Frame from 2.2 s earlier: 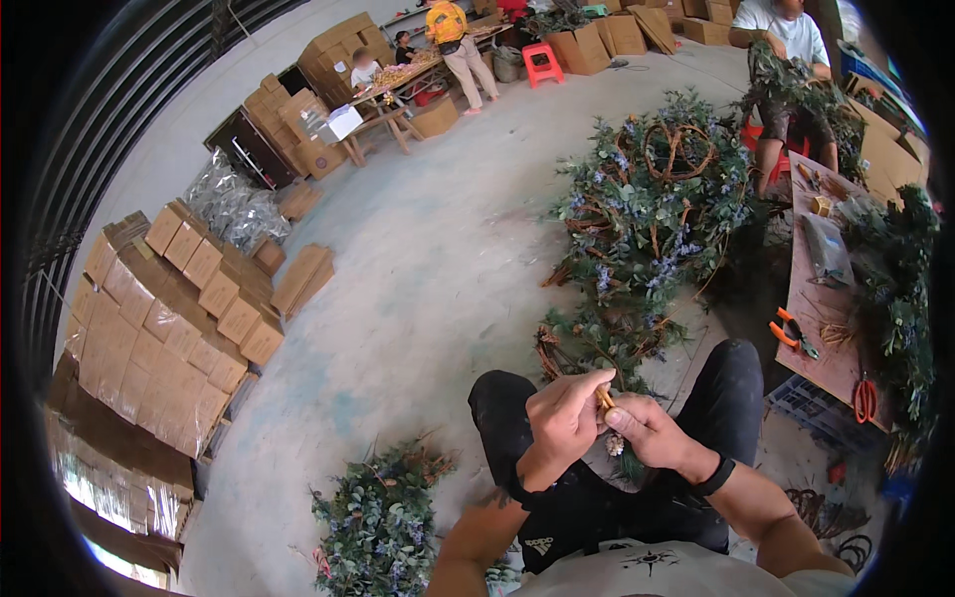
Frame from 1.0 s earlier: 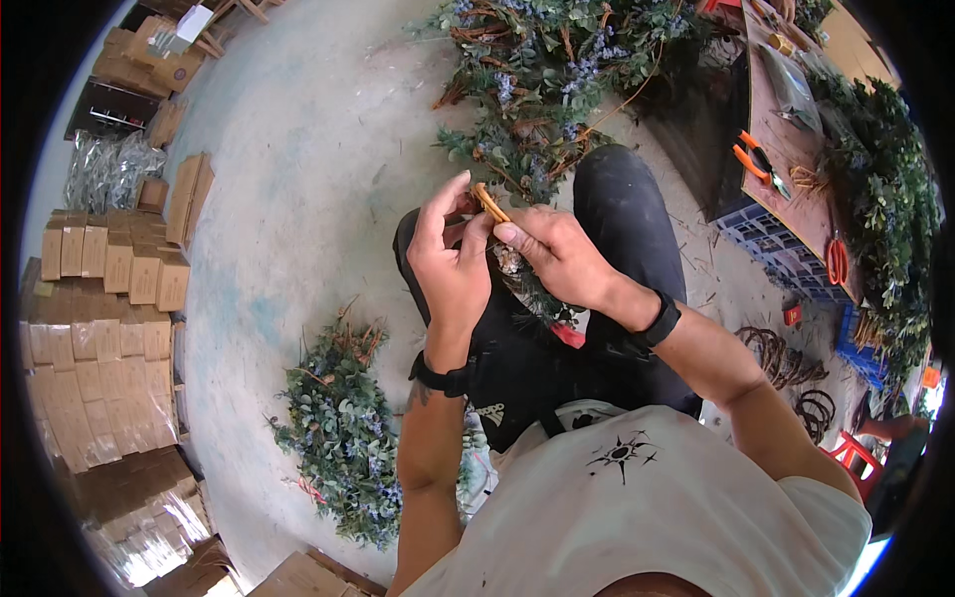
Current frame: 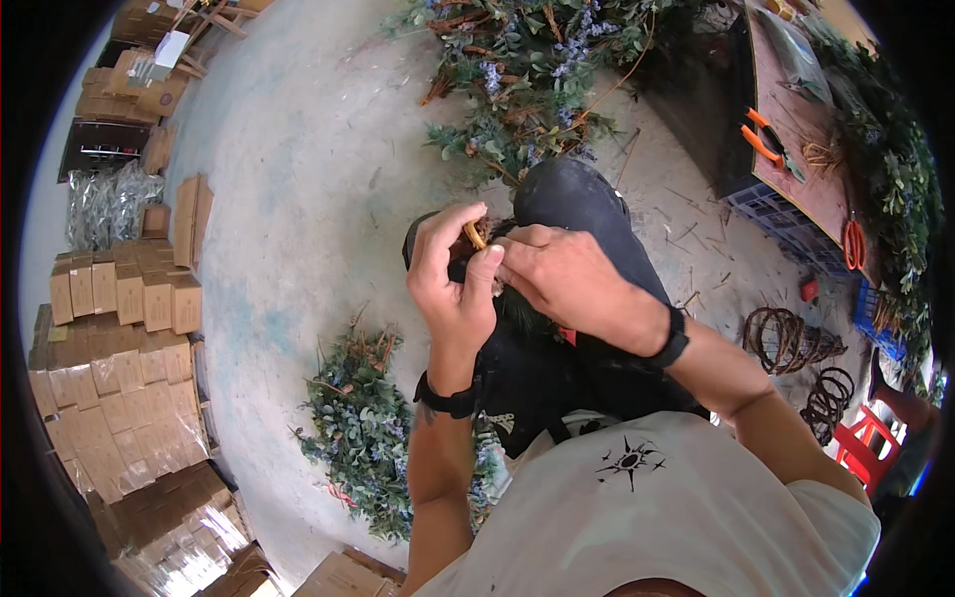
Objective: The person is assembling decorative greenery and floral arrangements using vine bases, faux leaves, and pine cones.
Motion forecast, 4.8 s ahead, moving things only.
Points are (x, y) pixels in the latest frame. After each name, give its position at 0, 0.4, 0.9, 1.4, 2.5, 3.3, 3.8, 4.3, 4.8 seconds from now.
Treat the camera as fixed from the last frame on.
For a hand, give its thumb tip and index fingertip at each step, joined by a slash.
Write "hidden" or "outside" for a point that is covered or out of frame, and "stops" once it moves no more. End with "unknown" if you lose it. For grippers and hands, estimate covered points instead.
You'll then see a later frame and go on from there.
brown vine base with pine sprig and frosted pine cone: (503, 290) (516, 295) (507, 286) (527, 295) (463, 284) (481, 294) stops
long thin tan vine strip: hidden hidden hidden hidden hidden (829, 316) (756, 358) (714, 378) (714, 378)
left hand: (491, 240)/(471, 207) (481, 247)/(459, 218) (485, 235)/(466, 215) (490, 246)/(481, 224) (436, 241)/(424, 225) (671, 368)/(680, 340) (583, 357)/(565, 345) (497, 383)/(491, 370) (485, 477)/(491, 460)
right hand: (505, 273)/(498, 256) (486, 264)/(459, 237) (487, 255)/(457, 231) (495, 256)/(477, 239) (872, 299)/(873, 307) (723, 367)/(727, 376) (594, 243)/(596, 233) (678, 301)/(673, 286) (686, 289)/(690, 273)

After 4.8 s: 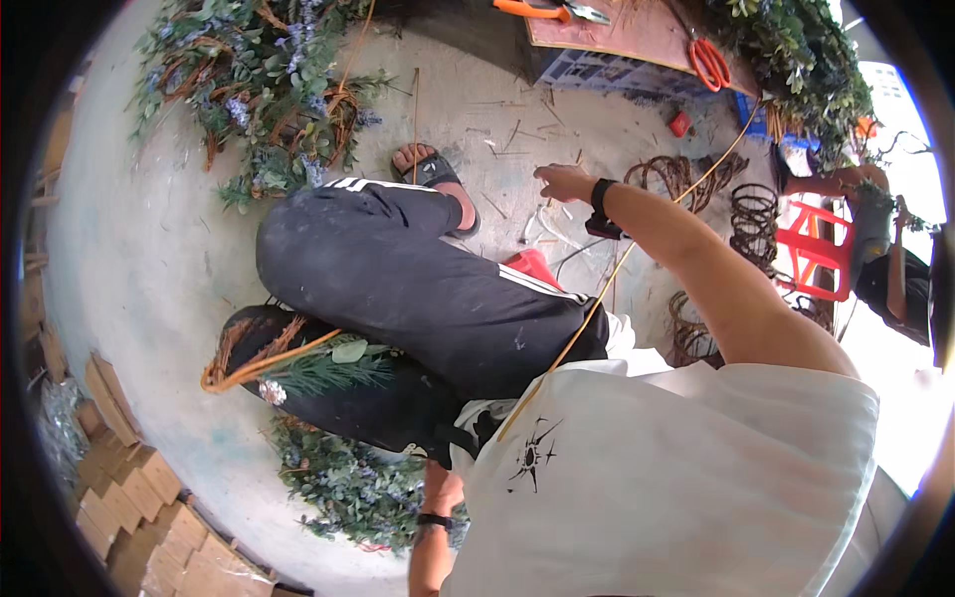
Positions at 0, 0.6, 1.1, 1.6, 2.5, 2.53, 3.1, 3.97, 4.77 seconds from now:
greenery sprig with blue flowers and brown pine cone: hidden (358, 538) (149, 406) (95, 414) (180, 514) (176, 519) (175, 461) (208, 539) (66, 210)
long thin tan vine strip: (627, 254) (627, 254) (598, 264) hidden (136, 407) (133, 405) (149, 437) (140, 494) (130, 450)
left hand: (463, 472)/(458, 454) (389, 319)/(384, 319) (91, 468)/(84, 461) unknown
right hand: (540, 195)/(537, 176) (475, 206)/(468, 196) (602, 298)/(587, 287) unknown

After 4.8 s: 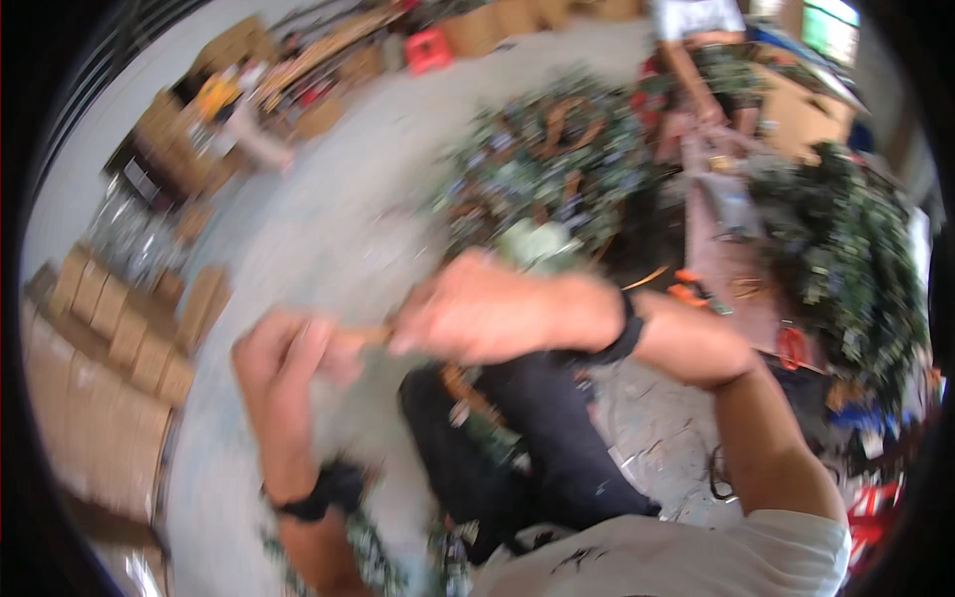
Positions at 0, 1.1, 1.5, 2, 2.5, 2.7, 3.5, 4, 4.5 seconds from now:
greenery sprig with blue flowers and brown pine cone: (530, 251) (509, 345) (470, 319) (451, 360) (509, 347) (512, 358) (511, 295) (518, 307) (511, 295)
long thin tan vine strip: (376, 334) (451, 383) (410, 306) (425, 364) (432, 359) (427, 376) (430, 380) (433, 385) (432, 388)
left hand: (319, 322)/(329, 335) (436, 398)/(439, 407) (396, 326)/(418, 336) (418, 377)/(430, 370) (404, 373)/(413, 374) (406, 384)/(409, 379) (417, 385)/(428, 394) (430, 397)/(429, 379) (427, 400)/(432, 402)
right hand: (432, 345)/(405, 342) (470, 379)/(488, 383) (463, 291)/(434, 281) (459, 341)/(423, 343) (449, 369)/(443, 364) (451, 373)/(447, 371) (470, 366)/(451, 360) (447, 389)/(453, 380) (451, 390)/(447, 382)

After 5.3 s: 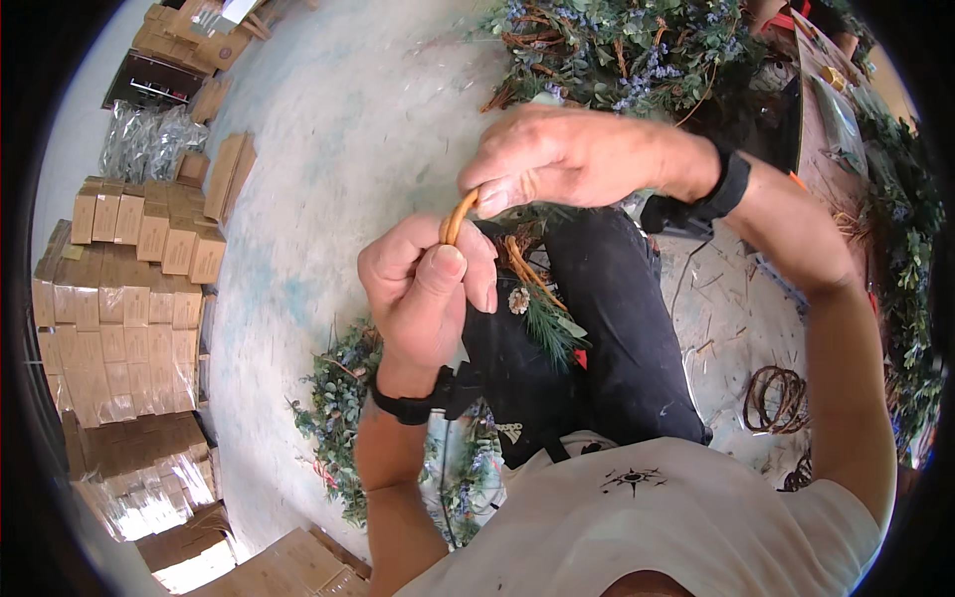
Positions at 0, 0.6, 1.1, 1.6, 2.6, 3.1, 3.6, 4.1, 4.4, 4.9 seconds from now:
greenery sprig with blue flowers and brown pine cone: (575, 206) (556, 177) (554, 180) (587, 166) (554, 166) (549, 169) (543, 175) stops
long thin tan vine strip: (461, 210) (453, 176) (460, 186) (508, 238) (531, 245) (531, 242) (523, 243) (518, 240) stops
left hand: (459, 252)/(496, 250) (464, 209)/(482, 199) (472, 204)/(480, 190) (513, 256)/(494, 237) (538, 258)/(520, 215) (536, 254)/(516, 217) (530, 250)/(507, 202) (530, 253)/(499, 203) (532, 253)/(511, 212) (546, 252)/(513, 217)
right hand: (490, 223)/(461, 206) (515, 131)/(475, 132) (494, 144)/(451, 146) (536, 217)/(498, 217) (537, 221)/(514, 204) (533, 222)/(525, 212) (543, 274)/(518, 231) (530, 254)/(499, 225) (530, 257)/(495, 238) (525, 255)/(496, 237)

